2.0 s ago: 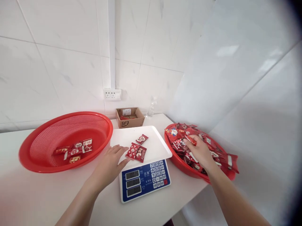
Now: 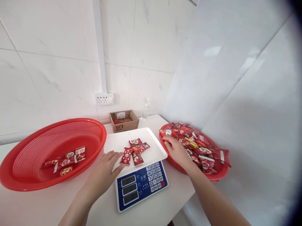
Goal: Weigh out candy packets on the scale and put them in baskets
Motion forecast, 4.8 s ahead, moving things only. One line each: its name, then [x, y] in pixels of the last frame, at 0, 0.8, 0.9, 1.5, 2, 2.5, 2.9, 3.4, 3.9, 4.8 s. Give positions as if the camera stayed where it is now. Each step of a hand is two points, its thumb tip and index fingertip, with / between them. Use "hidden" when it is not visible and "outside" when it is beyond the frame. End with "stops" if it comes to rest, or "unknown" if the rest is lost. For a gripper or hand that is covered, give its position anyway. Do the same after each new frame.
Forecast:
left hand: [122, 163]/[123, 155] [123, 164]/[123, 155] [123, 164]/[124, 155] [123, 166]/[124, 156] [123, 165]/[124, 155] [131, 177]/[132, 161] [134, 177]/[134, 159] [118, 164]/[121, 152] [117, 179]/[121, 169] [115, 193]/[118, 183]
right hand: [164, 144]/[159, 139] [192, 137]/[193, 131] [190, 137]/[190, 131] [172, 152]/[164, 150] [168, 144]/[168, 146] [169, 142]/[170, 144] [169, 142]/[170, 145] [169, 144]/[170, 143] [169, 145]/[170, 146] [171, 154]/[169, 142]

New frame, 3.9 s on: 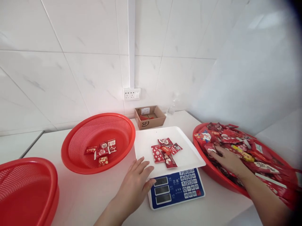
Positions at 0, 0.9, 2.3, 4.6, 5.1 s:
red plastic mesh basket: [99, 143] [99, 143] [99, 143] [81, 144] [106, 144]
red candy packet with large white label: [212, 151] [209, 157] [180, 159] stops
left hand: [152, 180]/[155, 170] [153, 194]/[154, 184] [149, 185]/[154, 180] [44, 170]/[54, 169] [122, 165]/[119, 154]
right hand: [207, 151]/[207, 151] [217, 164]/[210, 147] [186, 168]/[179, 157] [204, 164]/[200, 154] [203, 164]/[199, 154]

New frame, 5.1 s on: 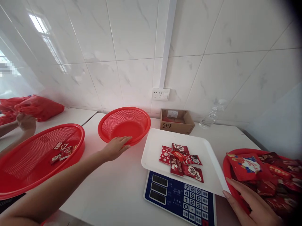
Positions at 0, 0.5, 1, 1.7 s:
red polka-dot candy packet: [166, 155] [168, 153] [170, 152] [129, 140]
left hand: [131, 146]/[133, 139] [188, 179]/[192, 155] [177, 154]/[175, 152] [163, 156]/[166, 136]

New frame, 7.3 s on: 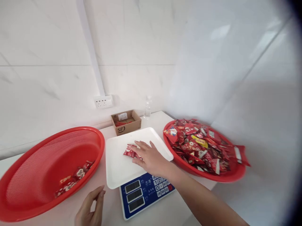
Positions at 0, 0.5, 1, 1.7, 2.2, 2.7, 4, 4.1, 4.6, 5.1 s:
handful of red candy packets: [133, 152] [138, 152] [138, 152] [138, 152] [139, 152] [140, 150] stops
right hand: [135, 158]/[132, 147] [192, 155]/[187, 153] [185, 141]/[184, 146] [141, 149]/[141, 154] [136, 152]/[136, 139] [142, 151]/[139, 142] [183, 157]/[176, 157] [184, 158]/[174, 155] [183, 156]/[173, 150] [181, 154]/[177, 148]

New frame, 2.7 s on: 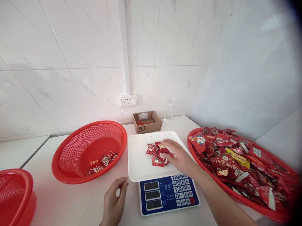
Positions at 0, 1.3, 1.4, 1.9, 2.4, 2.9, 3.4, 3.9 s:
right hand: [165, 152]/[161, 143] [211, 169]/[201, 167] [212, 170]/[199, 164] [211, 168]/[197, 159] [209, 166]/[203, 158] [207, 167]/[199, 162] [205, 163]/[201, 157] [205, 163]/[199, 158]

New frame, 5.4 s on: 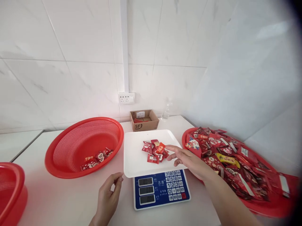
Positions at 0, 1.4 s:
right hand: [174, 149]/[165, 147] [199, 168]/[196, 165]

